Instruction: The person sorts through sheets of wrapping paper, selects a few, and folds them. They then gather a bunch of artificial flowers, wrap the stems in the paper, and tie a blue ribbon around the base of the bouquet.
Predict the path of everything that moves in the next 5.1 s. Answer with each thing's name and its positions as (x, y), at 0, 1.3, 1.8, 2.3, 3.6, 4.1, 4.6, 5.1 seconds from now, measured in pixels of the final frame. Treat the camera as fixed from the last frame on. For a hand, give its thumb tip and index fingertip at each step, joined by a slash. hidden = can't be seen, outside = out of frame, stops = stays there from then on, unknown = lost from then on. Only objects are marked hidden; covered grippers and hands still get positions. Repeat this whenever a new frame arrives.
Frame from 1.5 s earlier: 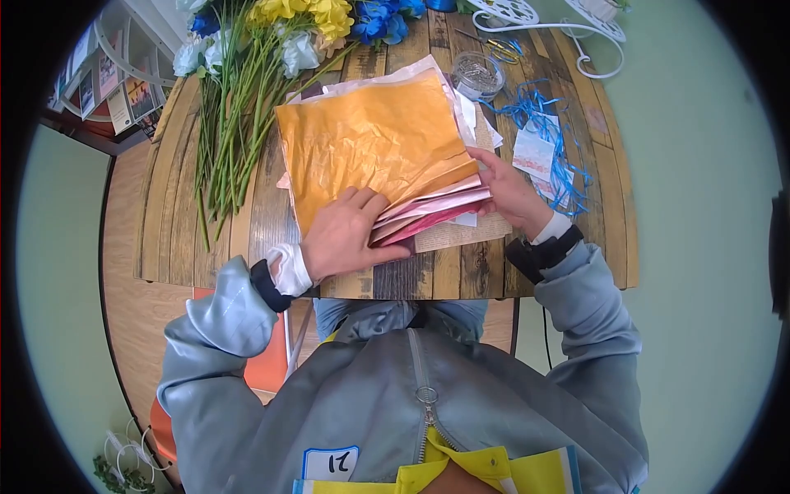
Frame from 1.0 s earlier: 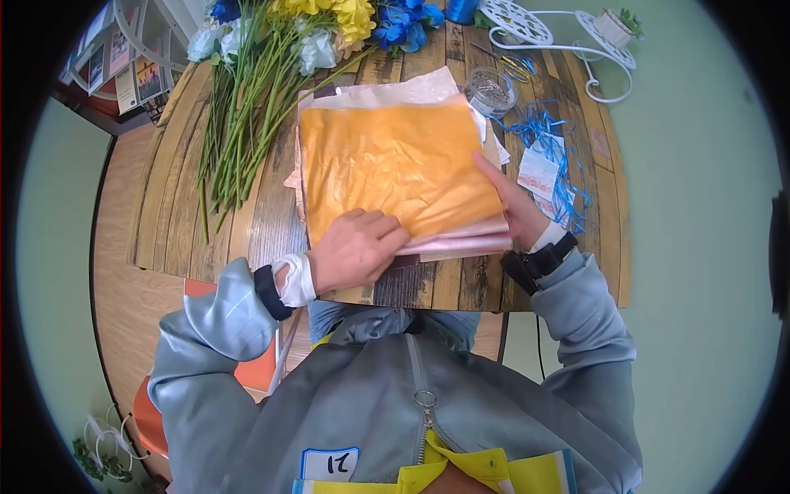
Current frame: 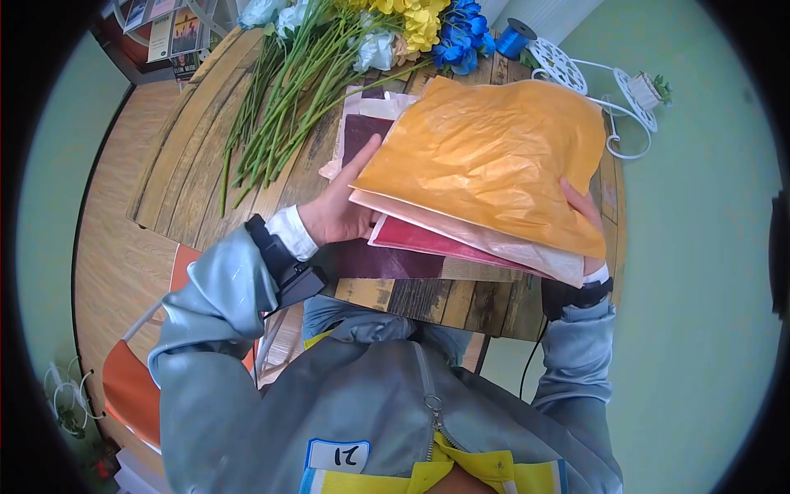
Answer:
orange-topped stack of wrapping paper: (488, 167) (434, 182) (433, 185) (433, 183) (445, 182) (445, 186) (429, 165) (403, 171)
left hand: (384, 143)/(414, 168) (382, 178)/(382, 174) (382, 176)/(381, 177) (378, 177)/(377, 176) (382, 184)/(385, 155) (386, 186)/(385, 161) (366, 170)/(363, 156) (346, 175)/(346, 165)
right hand: (564, 181)/(550, 159) (461, 261)/(453, 240) (447, 269)/(446, 253) (431, 266)/(431, 256) (506, 201)/(523, 179) (521, 197)/(522, 175) (501, 149)/(499, 131) (475, 161)/(471, 139)

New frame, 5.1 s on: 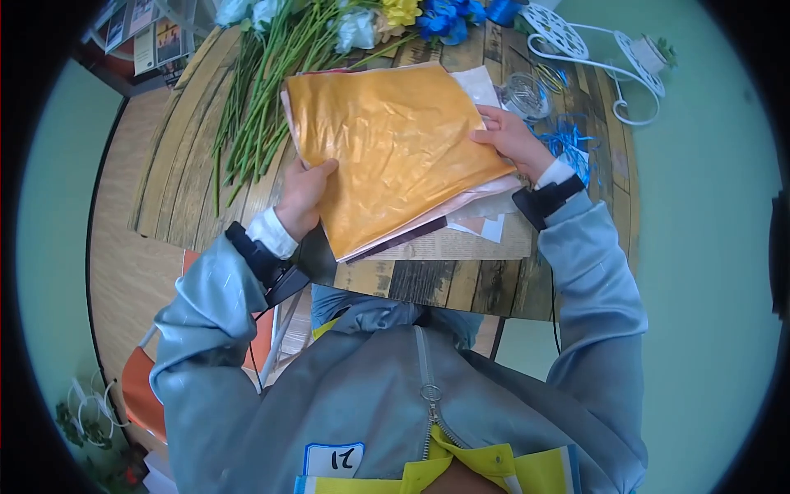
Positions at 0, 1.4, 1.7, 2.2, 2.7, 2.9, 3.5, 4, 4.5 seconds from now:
orange-topped stack of wrapping paper: (395, 151) (410, 155) (363, 112) (355, 88) (339, 83) (342, 81) (345, 82) (350, 79) (428, 91)
torn purple wrapping paper with pale sheets: (407, 235) (407, 235) (407, 235) (401, 190) (437, 172) (428, 173) (434, 170) (436, 193) (441, 211)
left hand: (334, 160)/(335, 150) (339, 160)/(342, 147) (286, 138)/(295, 132) (272, 128)/(299, 133) (261, 126)/(290, 133) (264, 126)/(292, 133) (267, 129)/(297, 129) (281, 123)/(306, 120) (311, 116)/(339, 117)
right hand: (471, 134)/(466, 111) (484, 178)/(477, 170) (499, 157)/(492, 150) (460, 138)/(475, 133) (501, 146)/(507, 146) (491, 153)/(500, 147) (499, 142)/(509, 118) (515, 172)/(517, 157) (521, 137)/(492, 130)

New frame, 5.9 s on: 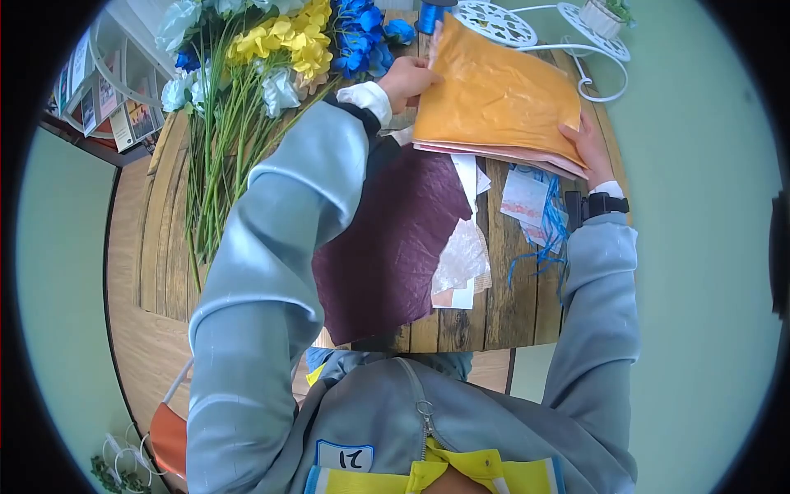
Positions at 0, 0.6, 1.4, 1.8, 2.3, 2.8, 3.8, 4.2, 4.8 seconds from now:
orange-topped stack of wrapping paper: (500, 101) (498, 122) stops
torn purple wrapping paper with pale sheets: (393, 245) (371, 241) (374, 259) (363, 239) (365, 241) (365, 240) (359, 284) (358, 268) (367, 237)
left hand: (442, 76)/(435, 70) (283, 203)/(279, 185) (288, 218)/(286, 202) (288, 186)/(283, 169) (307, 190)/(301, 167) (309, 190)/(309, 169) (306, 230)/(316, 225) (306, 211)/(319, 199) (337, 169)/(339, 139)
right hand: (559, 123)/(567, 106) (528, 171)/(529, 156) (454, 222)/(461, 218) (446, 205)/(455, 199) (445, 209)/(451, 193) (447, 208)/(453, 192) (449, 203)/(460, 183) (444, 203)/(450, 187) (469, 211)/(480, 185)

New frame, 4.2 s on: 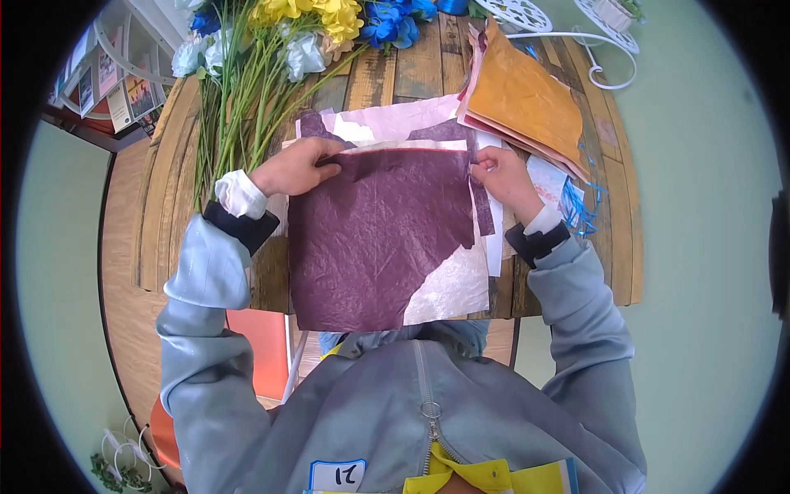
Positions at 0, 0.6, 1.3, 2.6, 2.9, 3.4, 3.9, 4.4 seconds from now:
torn purple wrapping paper with pale sheets: (383, 235) (394, 201) (389, 220) (367, 218) (360, 216) (365, 221) stops
left hand: (336, 170)/(349, 159) (366, 132)/(368, 103) (414, 137)/(407, 107) (363, 306)/(401, 253) (365, 311)/(393, 251) (345, 258)/(357, 201) (298, 185)/(286, 140) (288, 197)/(277, 168)
right hand: (472, 170)/(476, 156) (496, 178)/(506, 155) (488, 179)/(492, 157) (393, 157)/(381, 139) (355, 112)/(349, 99) (335, 131)/(329, 117) (345, 127)/(340, 114) (390, 159)/(386, 143)

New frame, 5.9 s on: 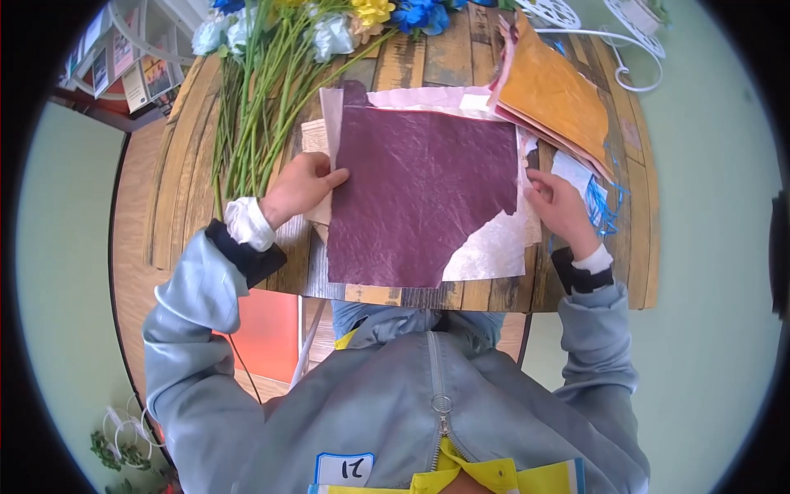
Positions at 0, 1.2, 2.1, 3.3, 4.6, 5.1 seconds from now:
torn purple wrapping paper with pale sheets: (422, 195) (426, 169) (420, 200) (399, 197) (409, 192) (411, 190)
newsprint wrapping paper: (317, 204) (317, 204) (317, 204) (517, 232) (513, 184) (513, 186)
left hand: (344, 174)/(326, 180) (356, 138)/(364, 138) (341, 171)/(333, 133) (327, 161)/(316, 160) (443, 94)/(447, 85) (445, 99)/(455, 98)
right hand: (528, 192)/(530, 172) (526, 194)/(527, 171) (528, 212)/(532, 196) (524, 197)/(533, 204) (492, 271)/(463, 234) (481, 269)/(458, 250)

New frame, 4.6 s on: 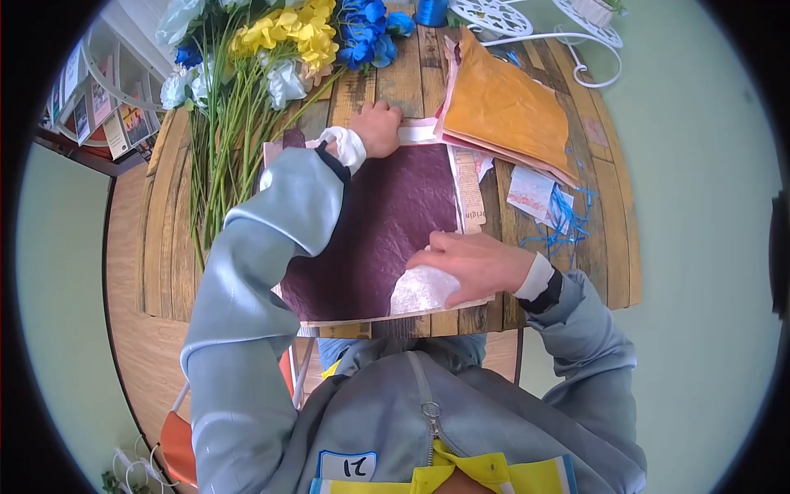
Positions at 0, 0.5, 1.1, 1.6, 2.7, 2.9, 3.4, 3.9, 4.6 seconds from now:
orange-topped stack of wrapping paper: (506, 106) (506, 106) (503, 107) (503, 106) (565, 79) (508, 74) (372, 180) (370, 217) (373, 224)
newsprint wrapping paper: (469, 207) (471, 209) (476, 249) stops
left hand: (392, 127)/(397, 117) (396, 131)/(406, 129) (450, 87)/(433, 98) (470, 92)/(468, 91) outside outside (280, 240)/(293, 210) (288, 271)/(294, 234) (338, 289)/(350, 204)
right hand: (452, 298)/(417, 266) (442, 296)/(416, 281) (529, 174)/(526, 163) (570, 154)/(567, 147) (574, 141)/(533, 129) (596, 134)/(550, 105) (455, 200)/(444, 162) (453, 222)/(447, 189) (432, 296)/(394, 242)

